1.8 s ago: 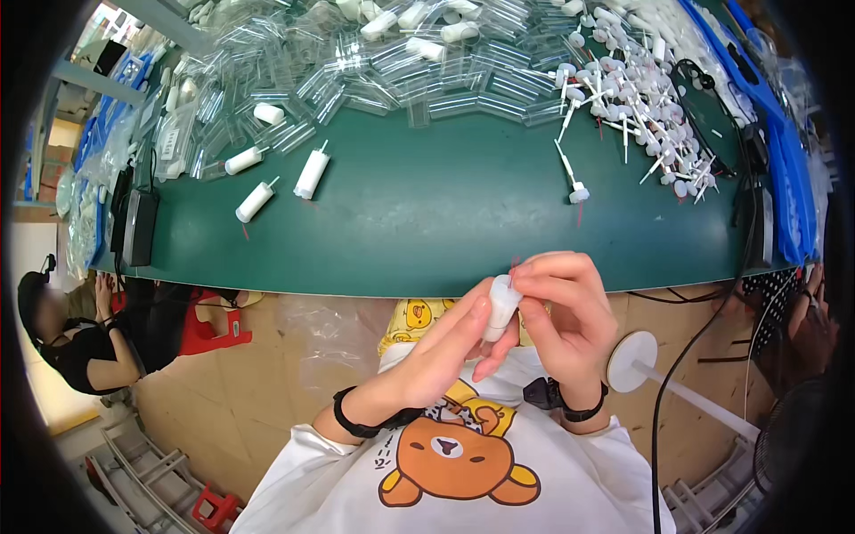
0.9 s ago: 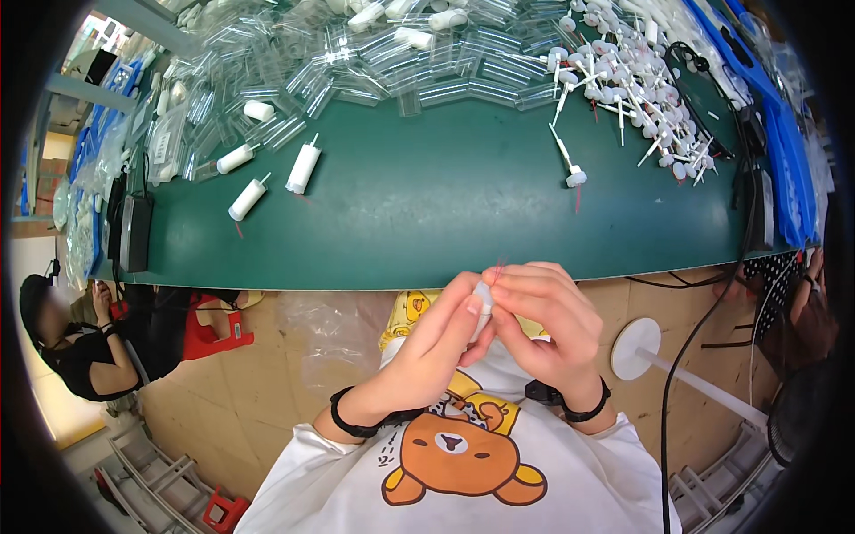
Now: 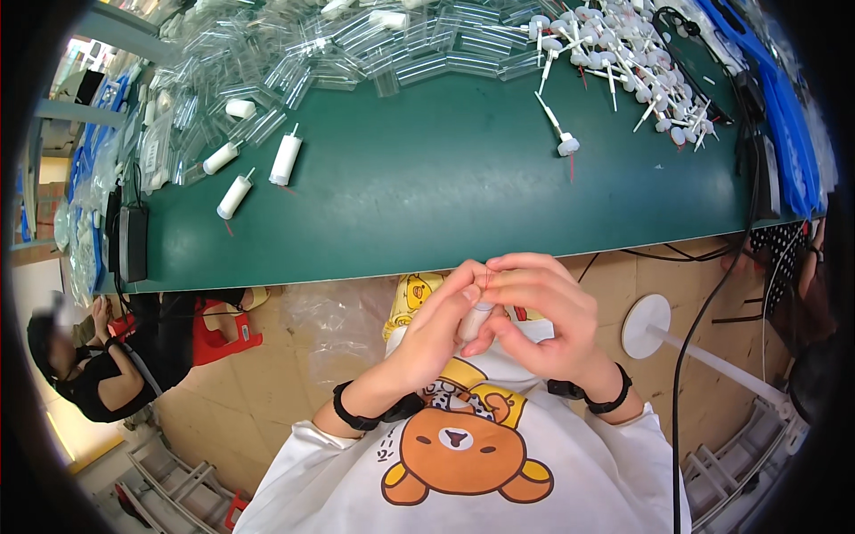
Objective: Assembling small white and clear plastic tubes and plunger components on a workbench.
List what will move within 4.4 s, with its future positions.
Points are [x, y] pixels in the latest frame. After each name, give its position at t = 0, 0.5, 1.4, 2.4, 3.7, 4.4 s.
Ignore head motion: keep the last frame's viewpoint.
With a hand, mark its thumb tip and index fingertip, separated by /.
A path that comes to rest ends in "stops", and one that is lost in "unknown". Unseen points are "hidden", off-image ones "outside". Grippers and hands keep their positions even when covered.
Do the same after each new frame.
white capped tube assembly with red wires: [476, 318] [474, 297] [471, 295] [472, 286] [468, 301] [469, 295]
left hand: [476, 286]/[498, 296] [484, 302]/[488, 318] [480, 292]/[481, 317] [486, 279]/[493, 299] [485, 313]/[487, 308] [480, 302]/[491, 295]
right hand: [497, 315]/[499, 292] [479, 347]/[478, 294] [443, 316]/[453, 278] [450, 307]/[456, 270] [466, 307]/[469, 292] [468, 308]/[485, 289]

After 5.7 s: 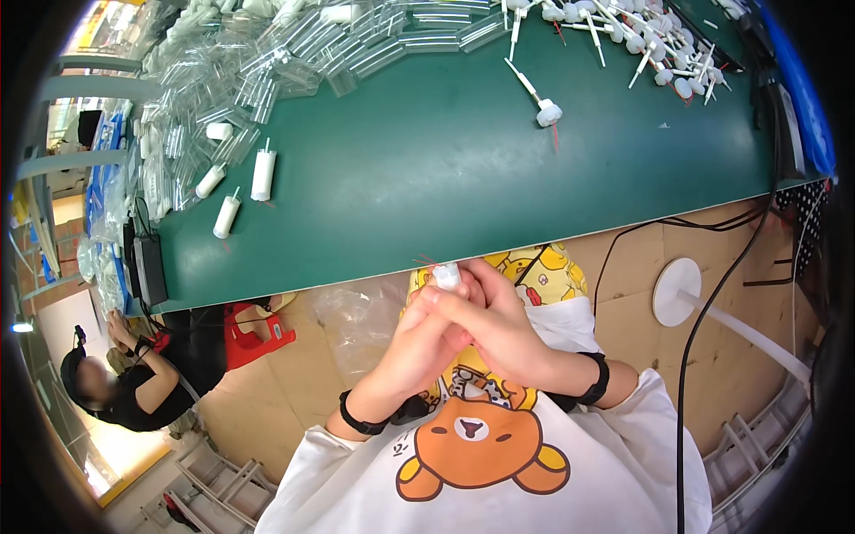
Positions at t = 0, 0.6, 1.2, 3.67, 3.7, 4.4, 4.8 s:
white capped tube assembly with red wires: [448, 282] [436, 301] [423, 365] [230, 235] [225, 228] [257, 182] [257, 182]
white plunger with round cap and red wires: [545, 107] [545, 107] [545, 107] [545, 107] [545, 107] [545, 107] [581, 111]
left hand: [455, 287]/[469, 292] [430, 291]/[452, 312] [387, 365]/[454, 384] [232, 243]/[230, 208] [235, 240]/[225, 205] [237, 199]/[229, 185] [344, 184]/[321, 152]
right hand: [435, 295]/[429, 262] [402, 337]/[436, 310] [435, 412]/[425, 296] [496, 230]/[483, 209] [496, 228]/[483, 208] [546, 160]/[570, 109] [579, 140]/[596, 111]

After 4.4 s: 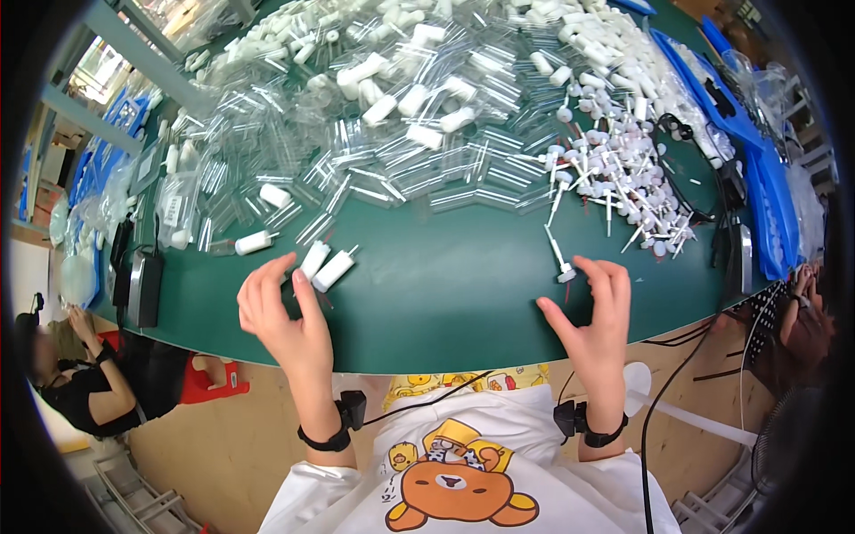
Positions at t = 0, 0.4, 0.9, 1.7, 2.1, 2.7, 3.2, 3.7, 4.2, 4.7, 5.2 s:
white plunger with round cap and red wires: [564, 268] [588, 270] [690, 96] hidden hidden [605, 264] [541, 348] [569, 308] [570, 294] [565, 306] [526, 331]
white plastic cylinder: hidden hidden hidden [638, 113] [634, 112] [585, 233] [502, 334] [462, 321] [485, 327] [497, 333] [501, 333]
left hand: [296, 276]/[290, 260] [403, 293]/[392, 263] [425, 317]/[421, 296] [427, 313]/[425, 302] [422, 311]/[421, 302] [428, 312]/[431, 300] [501, 333]/[502, 303] [445, 306]/[458, 290] [481, 320]/[479, 294] [498, 334]/[498, 303] [506, 332]/[498, 308]
right hand: [555, 301]/[580, 269] [580, 289]/[597, 271] [689, 97]/[687, 92] [638, 91]/[641, 98] [629, 94]/[634, 98] [608, 278]/[611, 240] [544, 360]/[538, 327] [572, 311]/[551, 289] [587, 293]/[552, 271] [568, 302]/[549, 283] [520, 333]/[515, 310]

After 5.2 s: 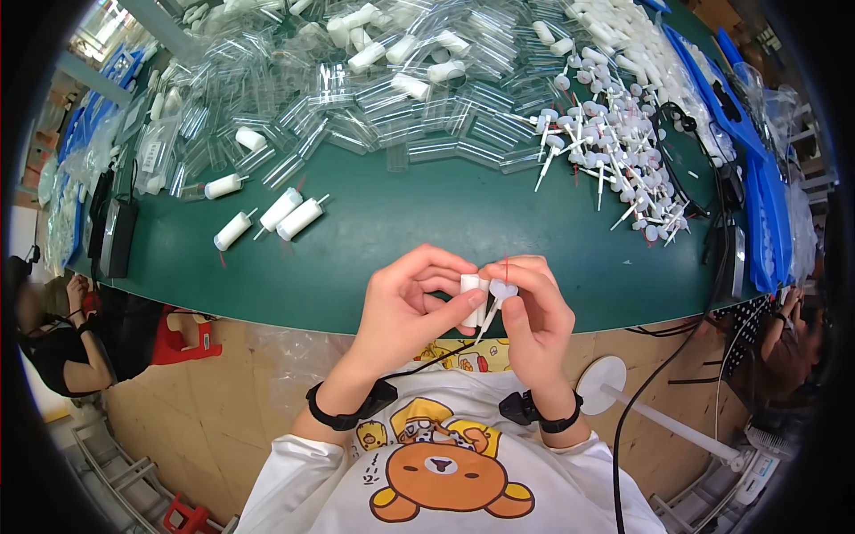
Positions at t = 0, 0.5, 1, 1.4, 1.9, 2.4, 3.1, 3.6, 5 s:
white plunger with round cap and red wires: [500, 296] [484, 289] [483, 289] [491, 280] [498, 285] [531, 220] [527, 209] [504, 211] [568, 320]
white plastic cylinder: [473, 299] [479, 309] [473, 307] [479, 292] [483, 291] [513, 236] [513, 228] [497, 232] [541, 319]
clear plastic tube: [521, 159] [521, 159] [521, 159] [521, 159] [521, 159] [521, 159] [514, 185] [516, 206] [466, 311]
left hand: [478, 298]/[472, 271] [474, 304]/[477, 270] [463, 293]/[466, 255] [486, 310]/[474, 274] [478, 305]/[471, 286] [461, 281]/[470, 256] [458, 279]/[470, 261] [456, 275]/[465, 256] [479, 332]/[495, 300]
right hand: [493, 301]/[490, 273] [485, 292]/[482, 264] [496, 291]/[488, 271] [501, 287]/[511, 249] [483, 310]/[486, 268] [521, 226]/[520, 206] [519, 213]/[519, 199] [497, 219]/[503, 202] [520, 343]/[553, 305]

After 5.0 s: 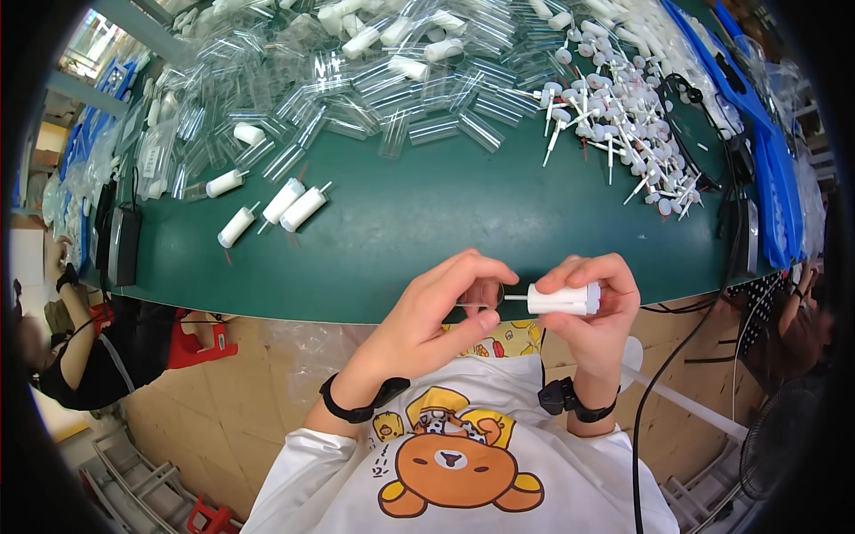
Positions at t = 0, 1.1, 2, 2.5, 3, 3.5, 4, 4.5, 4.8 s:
white plunger with round cap and red wires: [585, 299] [524, 329] [521, 311] [538, 285] [497, 286] [497, 292] [481, 312] stops
white plastic cylinder: [557, 299] [505, 326] [499, 310] [518, 301] [488, 312] [488, 319] [476, 334] [485, 330] [483, 328]
clear plastic tube: [478, 294] [475, 322] [476, 311] [502, 312] [481, 329] [483, 334] [473, 341] [482, 335] [481, 333]
left hand: [493, 315]/[508, 280] [498, 338]/[487, 308] [490, 334]/[488, 303] [496, 324]/[513, 305] [472, 295]/[513, 294] [481, 302]/[521, 304] [473, 321]/[507, 306] [481, 321]/[511, 306] [484, 322]/[508, 307]
right hand: [537, 324]/[569, 283] [479, 337]/[504, 306] [472, 336]/[502, 302] [515, 314]/[537, 259] [511, 309]/[508, 279] [501, 310]/[508, 282] [497, 325]/[495, 311] [507, 324]/[509, 302] [501, 319]/[506, 303]

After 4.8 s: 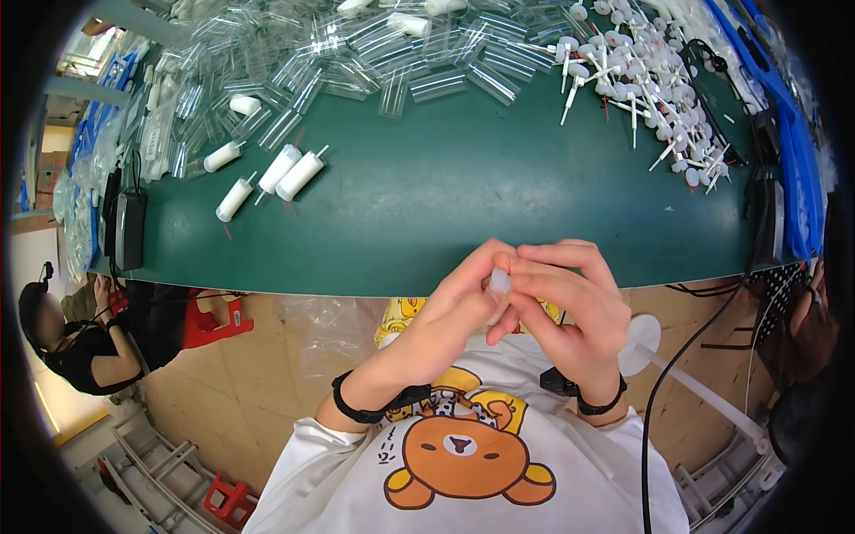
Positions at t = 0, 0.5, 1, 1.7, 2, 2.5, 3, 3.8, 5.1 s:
white plunger with round cap and red wires: [500, 282] [495, 303] [491, 319] [492, 310] [491, 315] [493, 320] [486, 309] [480, 327] [477, 318]
white plastic cylinder: [496, 303] [506, 325] [487, 333] [487, 322] [484, 325] [492, 329] [486, 324] [478, 343] [477, 327]
clear plastic tube: [493, 308] [504, 328] [487, 335] [487, 324] [484, 326] [492, 330] [486, 325] [477, 345] [477, 328]
left hand: [497, 296]/[523, 280] [513, 294]/[524, 304] [507, 341]/[513, 342] [498, 322]/[501, 338] [500, 323]/[508, 338] [509, 324]/[505, 346] [506, 326]/[503, 336] [481, 335]/[487, 350] [503, 316]/[503, 330]
right hand: [516, 293]/[521, 276] [550, 306]/[559, 307] [547, 326]/[546, 314] [465, 361]/[468, 300] [450, 359]/[457, 314] [462, 361]/[461, 309] [462, 364]/[471, 304] [461, 383]/[469, 312] [477, 352]/[469, 303]

